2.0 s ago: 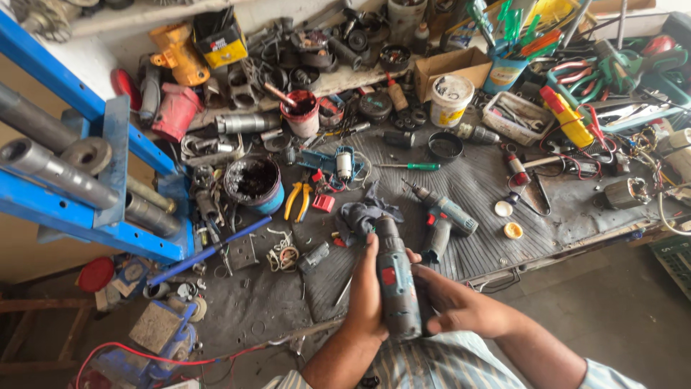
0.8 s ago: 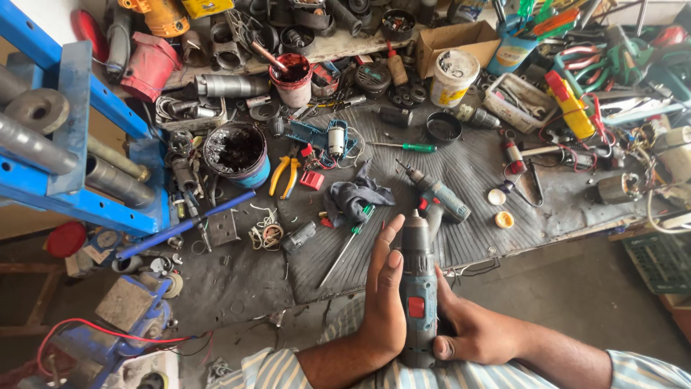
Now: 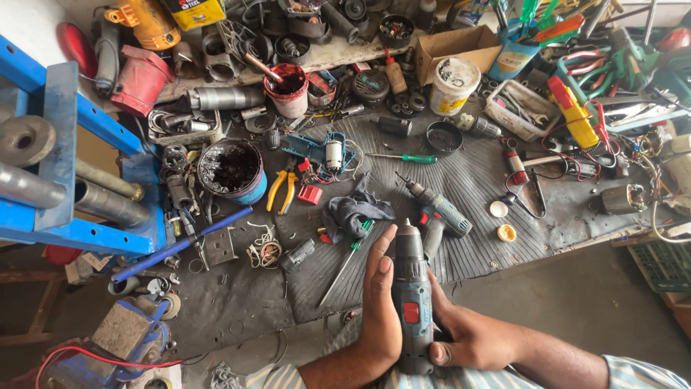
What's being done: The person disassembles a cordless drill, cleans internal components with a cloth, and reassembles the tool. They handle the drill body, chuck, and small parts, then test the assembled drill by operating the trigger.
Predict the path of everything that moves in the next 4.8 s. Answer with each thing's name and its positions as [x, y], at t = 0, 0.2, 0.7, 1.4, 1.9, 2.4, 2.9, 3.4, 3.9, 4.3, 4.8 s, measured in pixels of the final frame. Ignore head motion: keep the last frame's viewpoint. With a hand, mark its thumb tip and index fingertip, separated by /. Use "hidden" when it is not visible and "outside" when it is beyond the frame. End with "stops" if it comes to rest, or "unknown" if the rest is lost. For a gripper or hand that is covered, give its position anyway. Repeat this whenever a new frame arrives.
teal cordless drill with empty chuck: [412, 300] [414, 291] [419, 250] [392, 228] [370, 249] [391, 241] [408, 240] [417, 239] [408, 241] stops
teal cordless drill with screwdriver bit: [442, 211] [442, 211] [442, 211] [442, 211] [442, 211] [442, 211] [415, 183] [297, 270] [348, 291] [352, 293] [372, 304]
left hand: [382, 263]/[394, 230] [388, 250]/[405, 227] [372, 247]/[416, 232] [395, 237]/[382, 224] [372, 253]/[339, 223] [395, 253]/[352, 237] [395, 267]/[405, 229] [316, 283]/[305, 254] [354, 308]/[357, 263] [357, 308]/[362, 261] [373, 308]/[376, 261]
right hand: [431, 356]/[424, 266] [428, 348]/[419, 267] [430, 265]/[418, 245] [405, 244]/[396, 238] [439, 273]/[425, 261] [395, 208]/[370, 170] [437, 208]/[451, 188] [377, 269]/[374, 232] [381, 280]/[382, 261] [379, 282]/[379, 264] [382, 291]/[377, 271]

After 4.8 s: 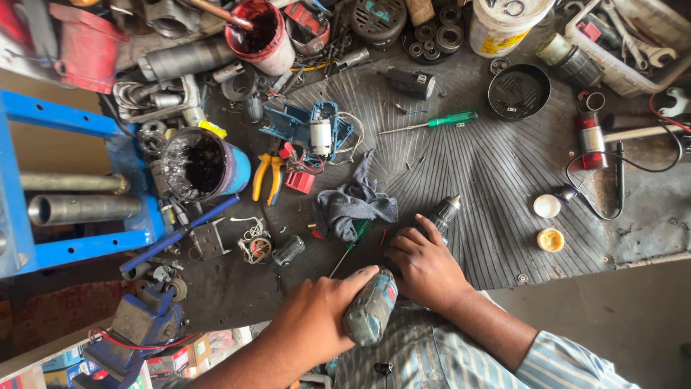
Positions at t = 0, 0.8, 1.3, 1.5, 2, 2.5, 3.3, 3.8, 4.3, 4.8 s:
teal cordless drill with empty chuck: [428, 230] [429, 230] [427, 231] [426, 233] [419, 246] [419, 246] [419, 246] [422, 240] [426, 238] [427, 235]
teal cordless drill with screwdriver bit: [370, 307] [370, 301] [351, 300] [270, 317] [122, 355] [80, 381] outside [320, 326] [343, 316] [369, 295]
black drill battery pack: [287, 251] [287, 251] [287, 251] [287, 251] [273, 247] [305, 372] hidden hidden hidden hidden
left hand: [366, 320]/[376, 264] [362, 324]/[375, 265] [357, 318]/[357, 260] [302, 320]/[296, 271] [165, 332]/[188, 297] [151, 338]/[167, 298] [322, 386]/[333, 337] [339, 323]/[336, 273] [347, 324]/[349, 271] [363, 307]/[377, 259]
right hand: [392, 278]/[388, 254] [390, 284]/[386, 262] [389, 272]/[388, 249] [381, 271]/[382, 234] [292, 246]/[263, 238] [345, 312]/[329, 330] [346, 310]/[304, 338] [386, 268]/[409, 207] [380, 268]/[406, 207] [388, 276]/[397, 216]

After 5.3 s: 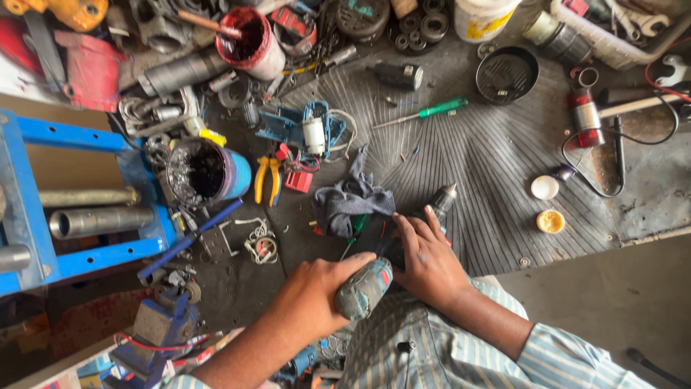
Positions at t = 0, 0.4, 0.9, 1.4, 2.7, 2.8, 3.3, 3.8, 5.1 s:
teal cordless drill with empty chuck: [425, 224] [424, 226] [428, 221] [430, 237] [488, 296] [486, 293] [410, 248] [405, 235] [490, 231]
teal cordless drill with screwdriver bit: [364, 287] [364, 287] [332, 288] [296, 267] [277, 278] stops
left hand: [361, 302]/[375, 254] [365, 299]/[375, 251] [337, 309]/[337, 252] [279, 289]/[279, 252] [510, 280]/[498, 277] [508, 277]/[496, 276] [440, 260]/[450, 251] [440, 247]/[443, 241] [526, 296]/[492, 230]
right hand: [388, 268]/[397, 212] [389, 270]/[396, 215] [392, 261]/[388, 216] [414, 255]/[418, 219] [551, 235]/[492, 205] [542, 235]/[487, 203] [515, 219]/[487, 180] [472, 285]/[458, 205] [475, 242]/[479, 198]

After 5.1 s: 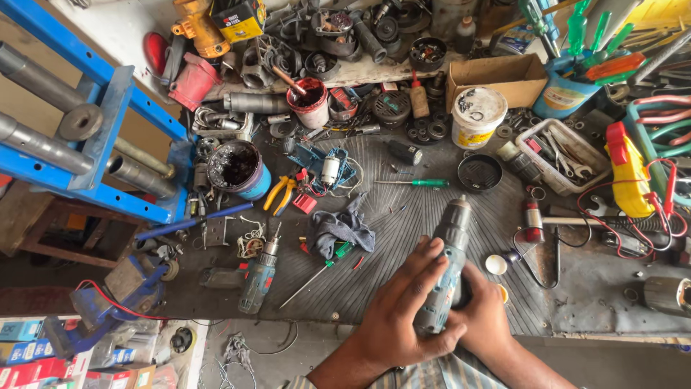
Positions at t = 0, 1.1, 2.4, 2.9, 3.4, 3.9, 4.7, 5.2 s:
teal cordless drill with empty chuck: [443, 270] [439, 284] [462, 281] [452, 299] [445, 305] [439, 314] [401, 321] [374, 336]
left hand: [460, 329]/[442, 258] [459, 354]/[417, 281] [408, 219]/[404, 217] [402, 236]/[398, 232] [394, 241]/[390, 240] [391, 245]/[388, 242] [348, 261]/[349, 258] [340, 258]/[341, 254]
right hand: [434, 300]/[445, 265] [430, 312]/[434, 278] [429, 291]/[451, 241] [427, 310]/[435, 253] [432, 313]/[430, 257] [431, 319]/[427, 262] [397, 332]/[409, 307] [379, 330]/[379, 294]

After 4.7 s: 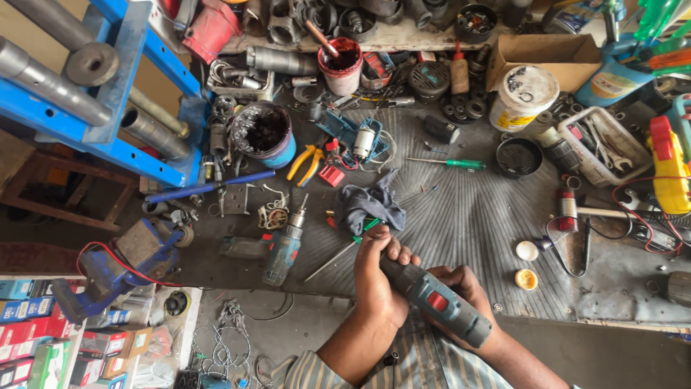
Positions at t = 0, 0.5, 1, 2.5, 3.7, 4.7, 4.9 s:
teal cordless drill with empty chuck: [434, 299] [409, 313] [402, 305] [407, 267] [460, 212] stops
small silver motor with wired red trigger switch: [364, 142] [364, 142] [364, 142] [364, 142] [373, 142] [432, 264] [434, 268]
blue drill housing half: [374, 146] [374, 146] [374, 146] [374, 146] [379, 151] [360, 220] [360, 220]
left hand: [384, 237]/[384, 234] [371, 234]/[372, 230] [367, 225]/[368, 219] [384, 190]/[390, 184] [377, 153]/[367, 136] [420, 275]/[441, 241] [406, 261]/[432, 240]
right hand: [425, 309]/[438, 285] [407, 306]/[410, 272] [401, 298]/[402, 257] [408, 270]/[417, 219] [430, 244]/[440, 215] [448, 260]/[437, 245] [435, 283]/[437, 258]

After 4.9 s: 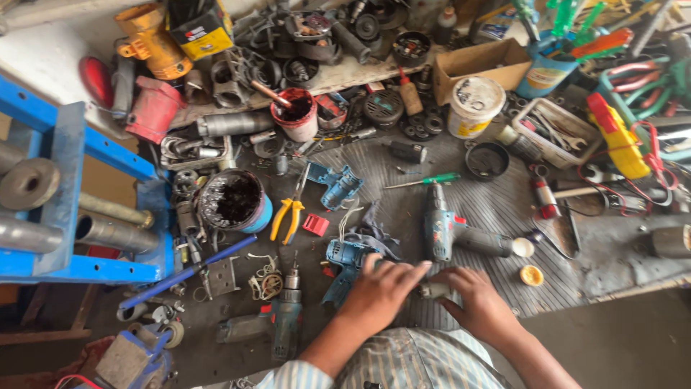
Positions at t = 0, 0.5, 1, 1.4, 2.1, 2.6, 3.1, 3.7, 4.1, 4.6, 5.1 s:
black power adapter with wires: hidden hidden hidden hidden outside outside outside outside outside outside [595, 347]
left hand: [407, 290]/[426, 263] [339, 301]/[339, 288] [400, 344]/[401, 334] [456, 328]/[462, 327] [673, 321]/[690, 319] [620, 278]/[635, 276] outside outside outside outside [582, 359]/[573, 332]
right hand: [440, 303]/[436, 278] [455, 304]/[453, 287] [454, 349]/[450, 339] [505, 358]/[503, 346] outside outside outside outside outside outside [580, 360]/[558, 314]

